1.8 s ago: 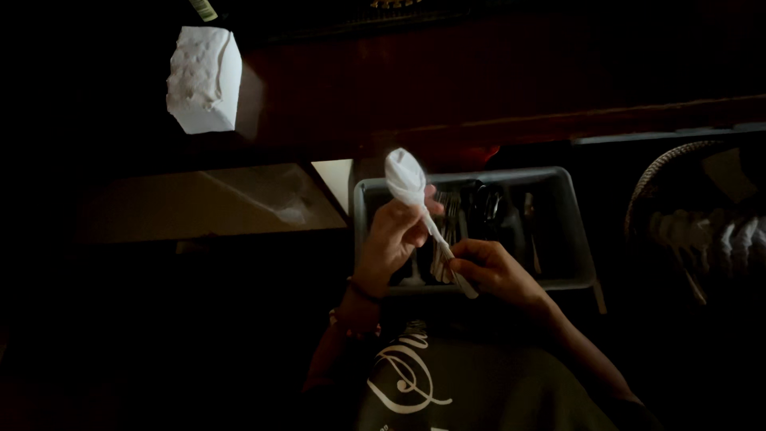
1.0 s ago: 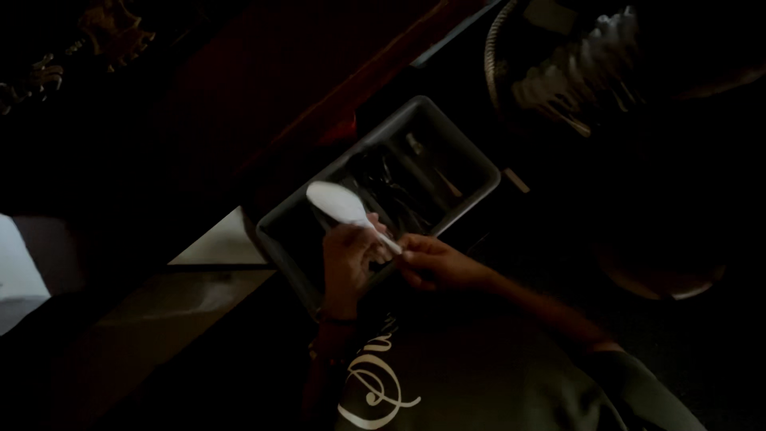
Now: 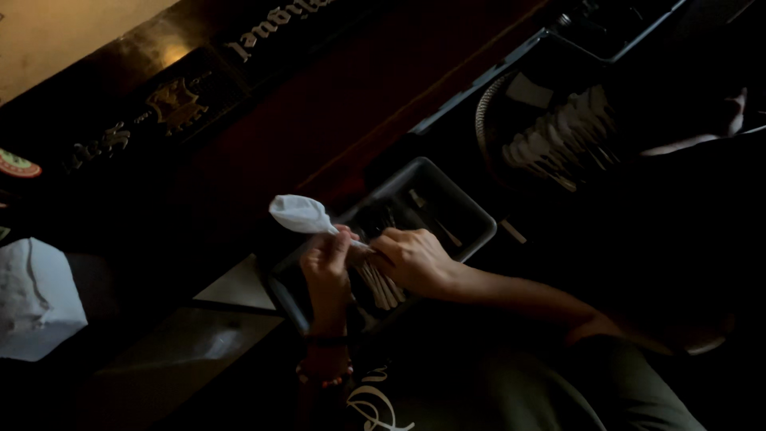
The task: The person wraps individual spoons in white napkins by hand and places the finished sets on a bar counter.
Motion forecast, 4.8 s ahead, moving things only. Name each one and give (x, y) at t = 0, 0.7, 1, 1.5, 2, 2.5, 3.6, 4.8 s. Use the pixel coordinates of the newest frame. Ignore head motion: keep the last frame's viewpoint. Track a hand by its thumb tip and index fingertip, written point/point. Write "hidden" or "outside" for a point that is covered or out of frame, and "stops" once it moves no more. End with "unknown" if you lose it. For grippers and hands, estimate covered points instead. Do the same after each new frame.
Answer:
spoon wrapped in white napkin: (323, 225) (216, 68) (168, 60) (155, 95) stops
unfolded white napkin: hidden hidden hidden hidden hidden hidden outside (227, 154)
left hand: (342, 232)/(349, 230) (264, 171)/(249, 169) (264, 169)/(258, 171) (257, 169)/(255, 170) (325, 279)/(308, 278) (94, 317)/(82, 310) (2, 276)/outside (216, 161)/(176, 149)
right hand: (369, 257)/(379, 251) (270, 93)/(280, 91) (224, 74)/(229, 69) (232, 48)/(243, 37) (410, 307)/(409, 287) (406, 280)/(404, 259) (400, 279)/(397, 267) (256, 142)/(240, 124)

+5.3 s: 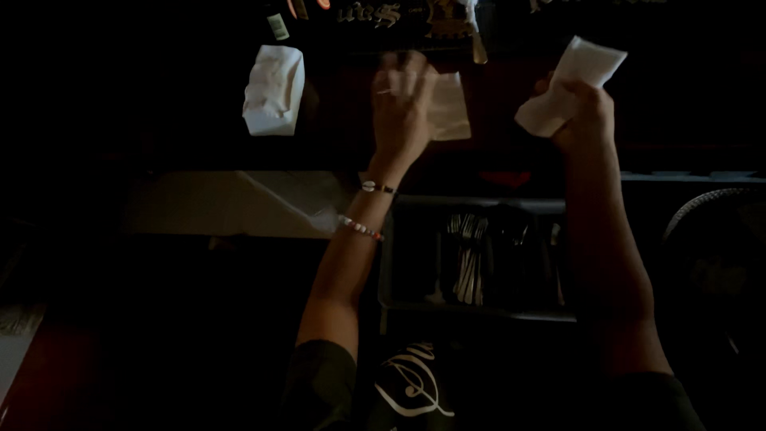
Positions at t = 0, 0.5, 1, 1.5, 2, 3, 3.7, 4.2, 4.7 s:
unfolded white napkin: hidden hidden hidden hidden hidden (659, 81) (587, 51) (443, 84) (426, 94)
folded white napkin: (572, 84) (528, 95) (522, 110) (533, 116) (539, 119) hidden (559, 117) stops
left hand: (421, 87)/(417, 58) (523, 133)/(513, 113) (523, 143)/(515, 124) (514, 143)/(516, 146) (520, 151)/(526, 157) (504, 99)/(503, 101) (470, 60)/(493, 32) (384, 84)/(370, 67) (382, 119)/(375, 96)
right hand: (566, 83)/(562, 64) (556, 103)/(500, 90) (560, 118)/(509, 103) (519, 157)/(530, 138) (532, 157)/(533, 149) (595, 106)/(612, 94) (552, 58)/(515, 59) (460, 68)/(466, 71) (441, 82)/(451, 88)

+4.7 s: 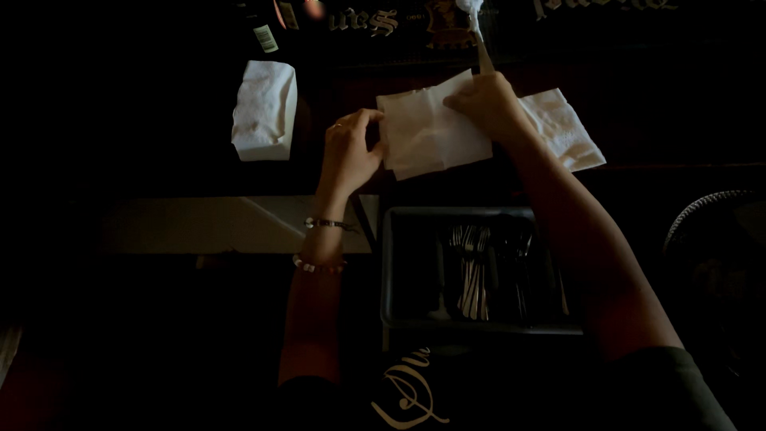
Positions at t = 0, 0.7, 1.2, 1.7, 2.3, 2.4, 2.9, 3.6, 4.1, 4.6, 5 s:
unfolded white napkin: (433, 126) (461, 125) (452, 135) (452, 135) (452, 135) (452, 135) (452, 135) (452, 135) hidden hidden hidden
unfolded white napkin: hidden hidden hidden hidden hidden hidden hidden (482, 63) (430, 128) (430, 128) (416, 166)
folded white napkin: (565, 129) (565, 129) (557, 115) (566, 119) (561, 122) (560, 123) (563, 126) (575, 114) stops
left hand: (387, 140)/(379, 116) (446, 135)/(432, 94) (531, 138)/(518, 118) (540, 122)/(546, 118) (545, 130)/(547, 129) (547, 132)/(545, 132) (545, 130)/(548, 130) (415, 58)/(407, 77) (385, 130)/(378, 135) (394, 127)/(388, 106) (424, 190)/(421, 173)
right hand: (446, 99)/(457, 105) (467, 108)/(479, 94) (554, 118)/(569, 110) (569, 135)/(583, 115) (561, 129)/(568, 122) (558, 128)/(567, 122) (584, 121)/(576, 124) (514, 58)/(493, 44) (471, 116)/(493, 86) (467, 116)/(488, 82) (505, 202)/(509, 202)

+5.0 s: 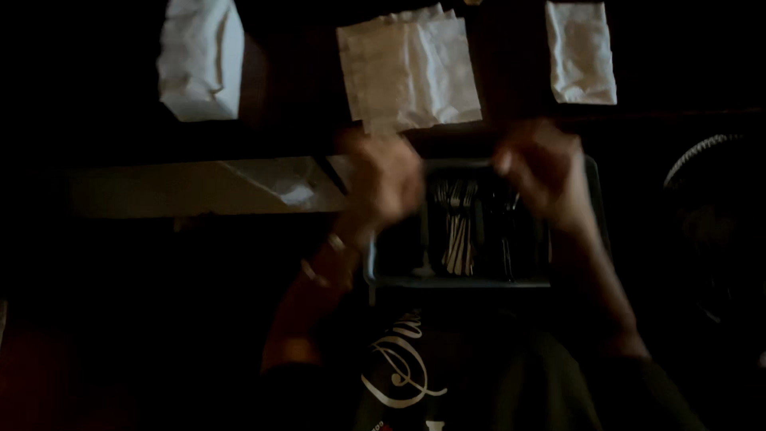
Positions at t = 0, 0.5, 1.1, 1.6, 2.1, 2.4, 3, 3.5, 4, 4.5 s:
unfolded white napkin: (413, 69) (413, 69) (413, 69) (413, 69) (413, 69) (413, 69) (426, 66) (424, 59) (438, 28) (495, 85)
metal spoon and fork set: hidden hidden hidden (482, 249) (484, 194) (474, 86) (476, 21) (474, 27) (471, 42) (479, 138)
left hand: (409, 150)/(405, 130) (446, 246)/(440, 256) (462, 263)/(458, 255) (477, 257)/(481, 253) (479, 169)/(493, 161) (480, 66)/(495, 39) (383, 34)/(372, 22) (382, 21)/(385, 13) (423, 12)/outside (476, 50)/(475, 52)
right hand: (498, 159)/(502, 158) (503, 242)/(505, 242) (519, 253)/(527, 241) (494, 250)/(486, 245) (490, 212)/(498, 180) (500, 103)/(481, 97) (460, 41)/(443, 40) (458, 43)/(459, 44) (475, 42)/(473, 47) (477, 137)/(477, 133)

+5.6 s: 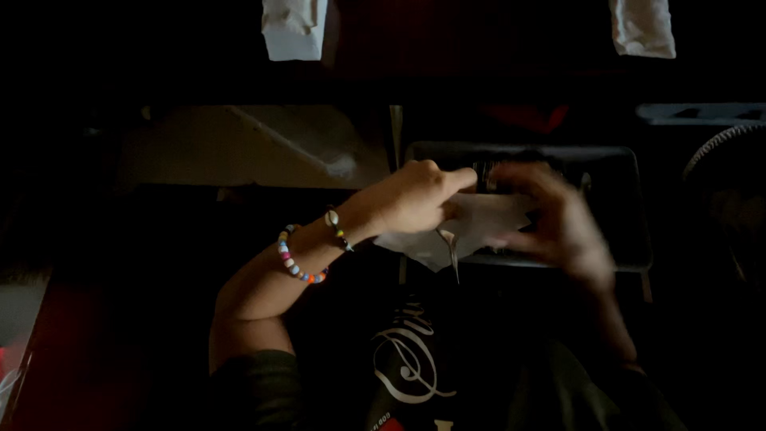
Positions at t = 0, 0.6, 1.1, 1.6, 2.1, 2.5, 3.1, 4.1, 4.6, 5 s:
unfolded white napkin: (461, 225) (453, 236) (439, 233) (446, 238) (455, 228) (454, 229) (461, 237) (485, 239) (484, 274) (470, 242)
metal spoon and fork set: (451, 245) hidden hidden hidden hidden hidden hidden (483, 273) hidden hidden
left hand: (458, 213)/(462, 196) (452, 207)/(450, 215) (463, 229)/(490, 175) (457, 215)/(487, 139) (441, 215)/(440, 213) (466, 238)/(458, 219) (457, 229)/(462, 209) (483, 238)/(486, 219) (487, 265)/(484, 259) (468, 237)/(471, 229)
right hand: (494, 238)/(500, 187) (491, 204)/(486, 201) (455, 223)/(475, 218) (475, 205)/(471, 190) (458, 199)/(464, 189) (457, 201)/(465, 196) (473, 215)/(471, 198) (489, 248)/(488, 237) (486, 247)/(492, 236) (493, 258)/(499, 256)

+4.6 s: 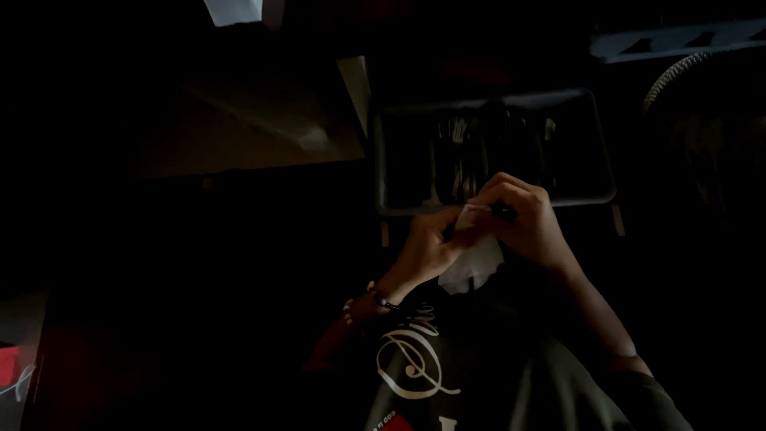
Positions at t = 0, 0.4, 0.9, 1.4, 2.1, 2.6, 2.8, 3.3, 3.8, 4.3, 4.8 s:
unfolded white napkin: (472, 249) (451, 220) (455, 180) (445, 167) (431, 159) (433, 157) (435, 160) (399, 160) (394, 160) (375, 183) (373, 180)
metal spoon and fork set: hidden hidden hidden (483, 198) (477, 183) (473, 189) (472, 199) (437, 193) (430, 209) (426, 222) (424, 233)
left hand: (476, 230)/(473, 224) (452, 205)/(455, 196) (466, 173)/(465, 162) (459, 165)/(458, 160) (443, 152)/(447, 151) (444, 157)/(453, 153) (460, 171)/(459, 169) (437, 156)/(428, 144) (437, 164)/(411, 189) (435, 186)/(407, 207) (431, 201)/(406, 218)
right hand: (473, 213)/(477, 201) (482, 222)/(489, 218) (467, 180)/(477, 184) (455, 190)/(459, 182) (462, 183)/(457, 162) (464, 172)/(466, 175) (465, 171)/(470, 179) (452, 220)/(458, 213) (455, 228)/(445, 220) (441, 240)/(441, 228) (438, 253)/(433, 261)

